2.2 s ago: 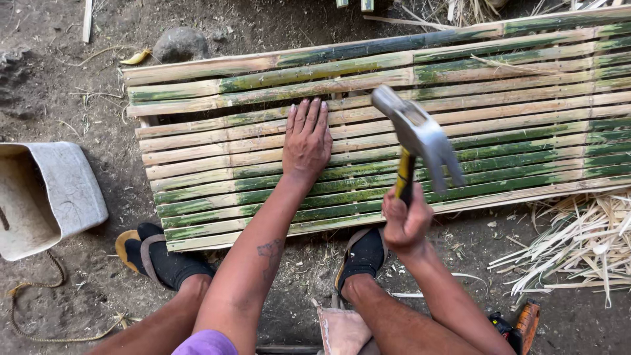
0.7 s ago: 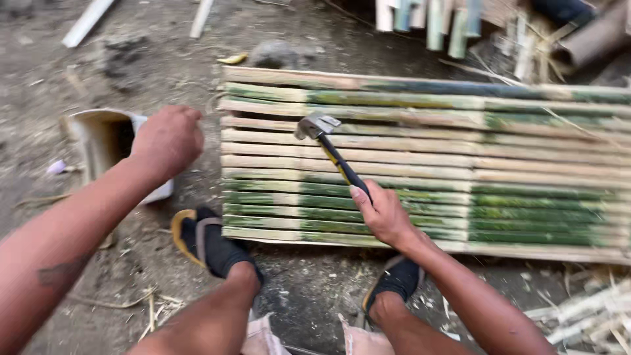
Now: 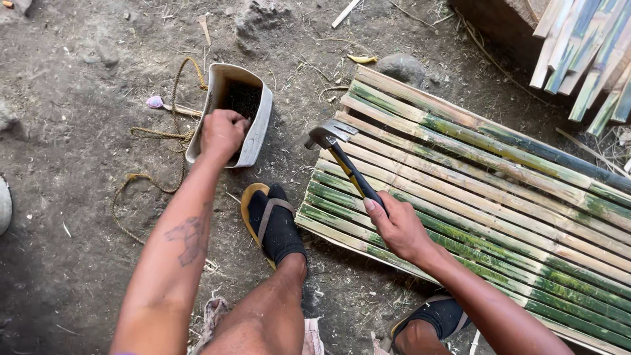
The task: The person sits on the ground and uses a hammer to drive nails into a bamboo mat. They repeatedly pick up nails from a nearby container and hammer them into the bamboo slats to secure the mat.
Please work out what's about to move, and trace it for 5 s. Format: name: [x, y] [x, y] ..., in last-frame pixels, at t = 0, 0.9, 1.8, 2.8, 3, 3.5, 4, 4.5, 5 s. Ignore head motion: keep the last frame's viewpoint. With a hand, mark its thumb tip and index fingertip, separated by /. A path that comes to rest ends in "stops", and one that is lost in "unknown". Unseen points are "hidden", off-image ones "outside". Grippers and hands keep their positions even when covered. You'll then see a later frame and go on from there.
claw hammer with black and yellow handle: [345, 164] [541, 215] [543, 227] [530, 224] [528, 220] [515, 215] [504, 217] [499, 218] [582, 207]
long split bamboo slat: [572, 217] [572, 217] [572, 217] [572, 217] [572, 217] [574, 218] [576, 220] [582, 221] [596, 208]
left hand: [242, 125]/[242, 121] [516, 155]/[506, 158] [511, 149]/[511, 145] [430, 149]/[428, 151] [426, 145]/[424, 148] [430, 129]/[426, 129] [433, 132]/[429, 130] [428, 134]/[423, 134] [431, 128]/[429, 127]
right hand: [368, 202]/[374, 215] [537, 253]/[522, 271] [538, 257]/[534, 266] [526, 256]/[508, 250] [519, 260]/[514, 254] [496, 243]/[516, 242] [464, 233]/[483, 238] [463, 231]/[486, 238] [550, 227]/[553, 234]

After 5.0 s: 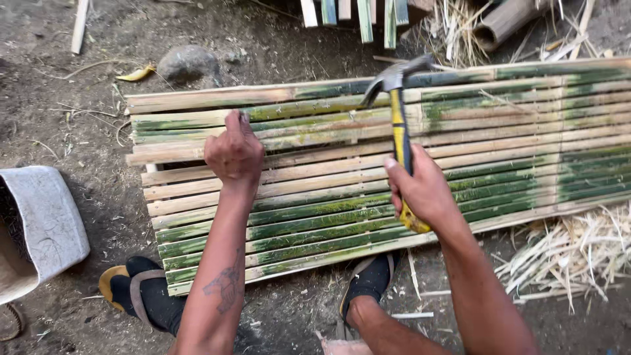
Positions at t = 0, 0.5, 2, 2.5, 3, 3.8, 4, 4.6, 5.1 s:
claw hammer with black and yellow handle: [400, 128] [393, 172] [414, 140] [395, 154] [406, 161] [387, 162] [403, 163] [184, 203] [143, 211]
long split bamboo slat: [422, 116] [423, 131] stops
small metal nail: hidden hidden [349, 118] [355, 120] [361, 126] [358, 118] [358, 116] hidden hidden
left hand: [241, 118]/[240, 116] [281, 153]/[285, 147] [342, 110]/[339, 113] [347, 122]/[351, 119] [356, 128]/[354, 126] [338, 126]/[349, 109] [319, 138]/[327, 121] [61, 196]/[46, 193] [28, 210]/[28, 219]
right hand: [386, 161]/[393, 165] [393, 212]/[395, 213] [415, 179]/[412, 190] [401, 185]/[401, 194] [407, 192]/[402, 198] [401, 195]/[401, 196] [402, 197]/[400, 204] [219, 231]/[239, 229] [159, 237]/[183, 234]

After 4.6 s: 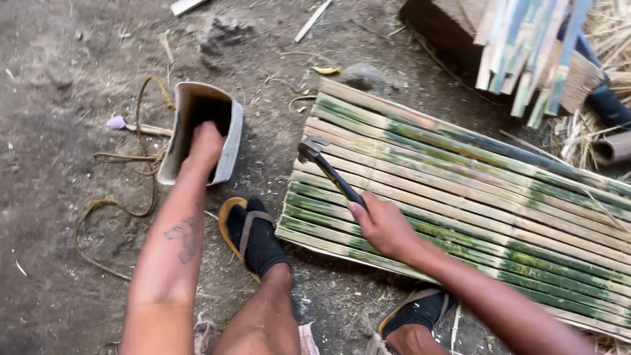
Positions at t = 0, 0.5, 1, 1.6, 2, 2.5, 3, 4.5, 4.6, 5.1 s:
claw hammer with black and yellow handle: [333, 175] [300, 167] [243, 135] [196, 118] [193, 123] [168, 206] [504, 343] [375, 250] [371, 246] [332, 161]
small metal nail: hidden hidden hidden [175, 107] [161, 107] hidden hidden [330, 178] [323, 173] [302, 126]
left hand: [230, 131]/[220, 125] [222, 131]/[214, 137] [206, 116]/[202, 115] [175, 110]/[174, 106] [160, 112]/[161, 105] [123, 201]/[128, 184] outside [329, 180]/[327, 174] [322, 177]/[319, 170] [301, 125]/[298, 119]
right hand: [352, 207]/[362, 213] [305, 191]/[315, 198] [259, 171]/[269, 185] [216, 157]/[231, 167] [212, 165]/[227, 173] [206, 251]/[209, 210] outside [378, 293]/[385, 262] [375, 287]/[385, 255] [340, 205]/[345, 173]

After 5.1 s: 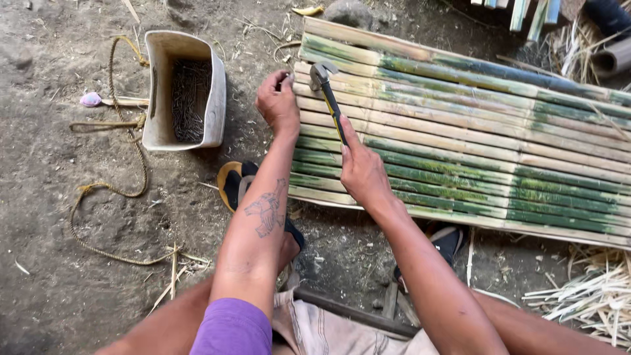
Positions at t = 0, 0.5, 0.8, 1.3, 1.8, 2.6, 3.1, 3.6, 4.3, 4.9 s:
claw hammer with black and yellow handle: [330, 104] [334, 79] [329, 75] [341, 97] [328, 76] [312, 92] [330, 79] [347, 83] [333, 62] [350, 89]
small metal nail: [291, 76] [304, 75] [306, 75] hidden hidden hidden hidden hidden hidden hidden
left hand: [290, 76]/[286, 69] [303, 77]/[301, 75] [303, 80]/[302, 75] [298, 72]/[295, 73] [297, 63]/[297, 63] [208, 94]/[207, 91] [216, 42]/[219, 45] [296, 60]/[296, 52] [307, 64]/[302, 59] [299, 48]/[301, 58]
right hand: [344, 150]/[345, 115] [350, 131]/[352, 94] [347, 129]/[347, 92] [354, 142]/[355, 109] [342, 122]/[346, 94] [329, 136]/[326, 104] [343, 128]/[350, 96] [357, 119]/[361, 87] [347, 113]/[350, 78] [359, 130]/[364, 99]

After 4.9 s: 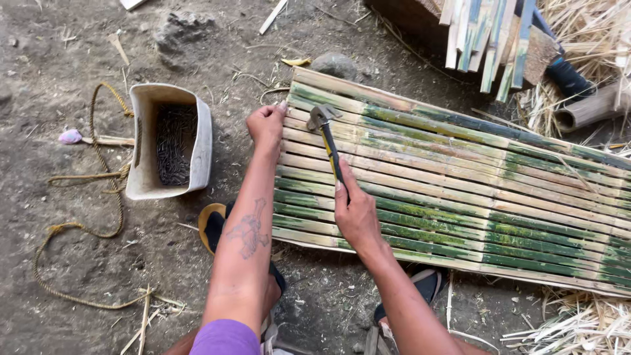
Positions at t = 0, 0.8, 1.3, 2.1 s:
claw hammer with black and yellow handle: [330, 146] [311, 117] [334, 118] [389, 204]
left hand: [285, 99]/[286, 107] [285, 96]/[286, 102] [262, 97]/[274, 98] [347, 175]/[342, 157]
right hand: [339, 184]/[344, 155] [327, 165]/[326, 133] [340, 175]/[353, 144] [402, 240]/[403, 211]

